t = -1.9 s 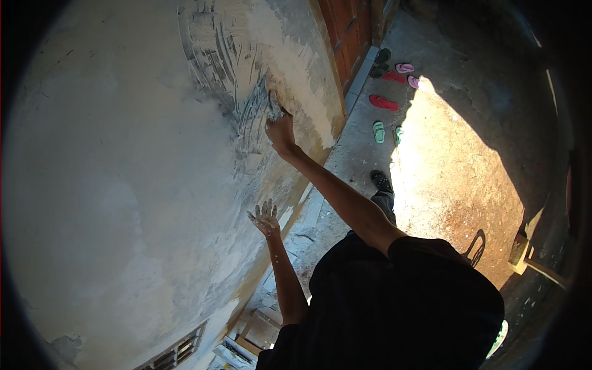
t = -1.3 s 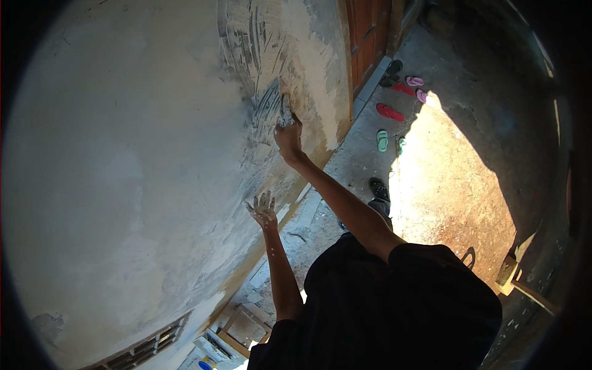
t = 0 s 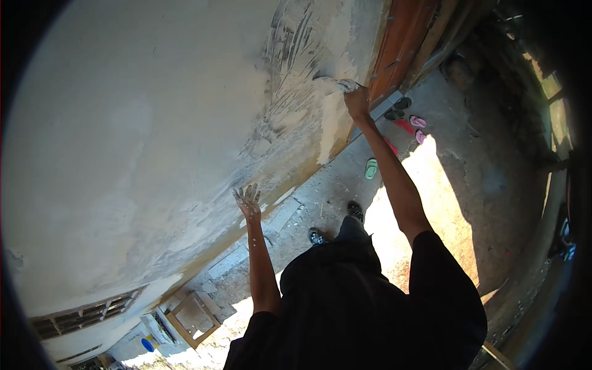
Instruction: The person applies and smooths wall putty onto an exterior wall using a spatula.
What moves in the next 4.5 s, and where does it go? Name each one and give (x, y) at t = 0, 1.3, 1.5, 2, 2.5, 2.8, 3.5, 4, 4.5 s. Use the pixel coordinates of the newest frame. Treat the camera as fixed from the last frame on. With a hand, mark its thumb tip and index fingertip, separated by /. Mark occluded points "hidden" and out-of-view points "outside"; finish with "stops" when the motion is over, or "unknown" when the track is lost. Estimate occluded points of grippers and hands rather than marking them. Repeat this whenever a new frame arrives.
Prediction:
putty-covered wide spatula with red handle: (337, 83) (302, 73) (313, 61) (290, 121) (292, 77) (305, 35) (294, 104) (308, 27) (300, 96)
left hand: (233, 193)/(241, 187) (236, 190)/(242, 185) (236, 192)/(240, 188) (246, 186)/(247, 181) (250, 181)/(251, 177) (254, 178)/(254, 175) (262, 170)/(260, 168) (265, 176)/(263, 173) (265, 174)/(264, 172)
right hand: (346, 87)/(343, 83) (321, 77)/(318, 72) (330, 81)/(332, 73) (297, 144)/(293, 129) (312, 83)/(308, 78) (332, 38)/(328, 31) (303, 123)/(302, 121) (324, 70)/(318, 56) (315, 121)/(310, 111)

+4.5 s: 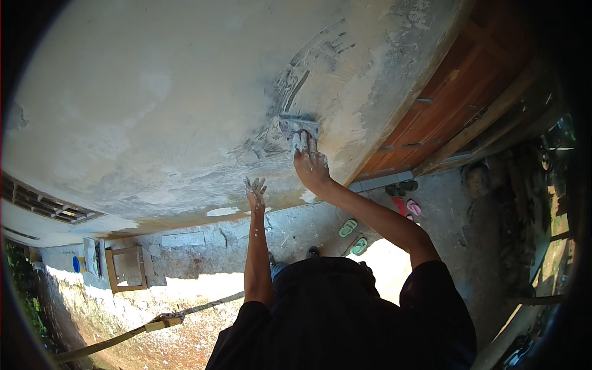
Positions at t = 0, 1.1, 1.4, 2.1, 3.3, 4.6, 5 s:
putty-covered wide spatula with red handle: (301, 131) (339, 65) (298, 110) (333, 76) (295, 164) (288, 161) (290, 162)
left hand: (245, 180)/(247, 178) (247, 173)/(248, 170) (247, 173)/(247, 171) (248, 171)/(248, 169) (286, 184)/(291, 177) (297, 157)/(296, 160) (298, 162)/(297, 164)
right hand: (301, 158)/(302, 148) (329, 105)/(338, 90) (294, 138)/(296, 124) (349, 87)/(347, 78) (305, 172)/(303, 170) (331, 161)/(326, 163) (336, 163)/(331, 165)

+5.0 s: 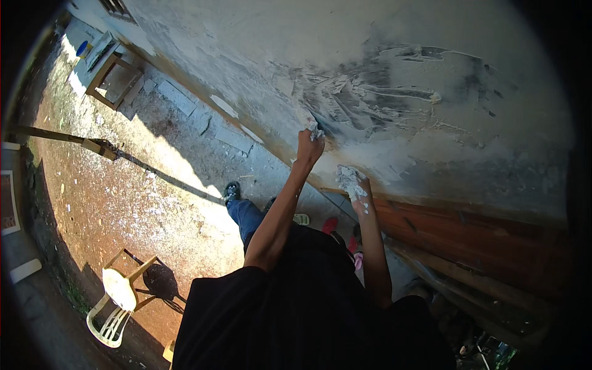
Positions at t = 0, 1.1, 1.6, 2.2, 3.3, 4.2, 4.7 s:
putty-covered wide spatula with red handle: (314, 127) (324, 123) (315, 111) (306, 98) (353, 114) (433, 111) (373, 127)
left hand: (321, 134)/(317, 136) (332, 133)/(328, 132) (322, 123)/(317, 122) (316, 111)/(312, 116) (341, 122)/(339, 120) (396, 126)/(400, 115) (335, 132)/(340, 120)
right hand: (348, 172)/(342, 168) (341, 172)/(334, 168) (337, 168)/(330, 164) (340, 170)/(334, 166) (349, 181)/(343, 176) (400, 156)/(404, 143) (366, 148)/(372, 140)

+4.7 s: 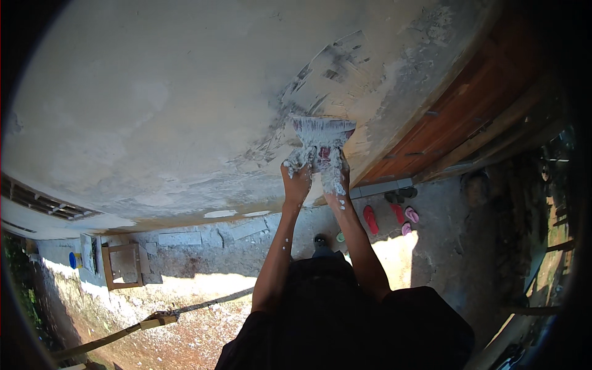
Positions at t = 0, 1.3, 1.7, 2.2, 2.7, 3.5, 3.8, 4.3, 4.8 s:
putty-covered wide spatula with red handle: (323, 137) (319, 152) (300, 127) (360, 94) (325, 143) (368, 88) (302, 108) (365, 73) (362, 109)
left hand: (307, 163)/(302, 154) (239, 182)/(238, 185) (236, 180)/(240, 178) (237, 178)/(245, 176) (236, 178)/(245, 174) (238, 178)/(248, 176) stops
right hand: (331, 153)/(330, 144) (322, 164)/(325, 156) (302, 137)/(308, 128) (362, 115)/(363, 107) (330, 154)/(333, 146) (371, 110)/(368, 102) (307, 126)/(310, 117) (369, 97)/(368, 90) (368, 128)/(368, 119)

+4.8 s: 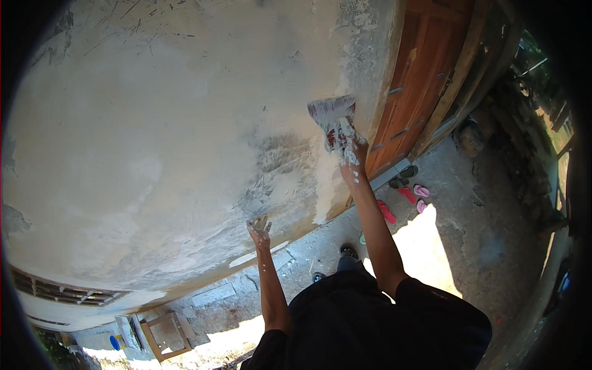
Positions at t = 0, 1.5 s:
putty-covered wide spatula with red handle: (333, 117) (286, 146)
right hand: (345, 132)/(342, 124) (296, 158)/(300, 149)

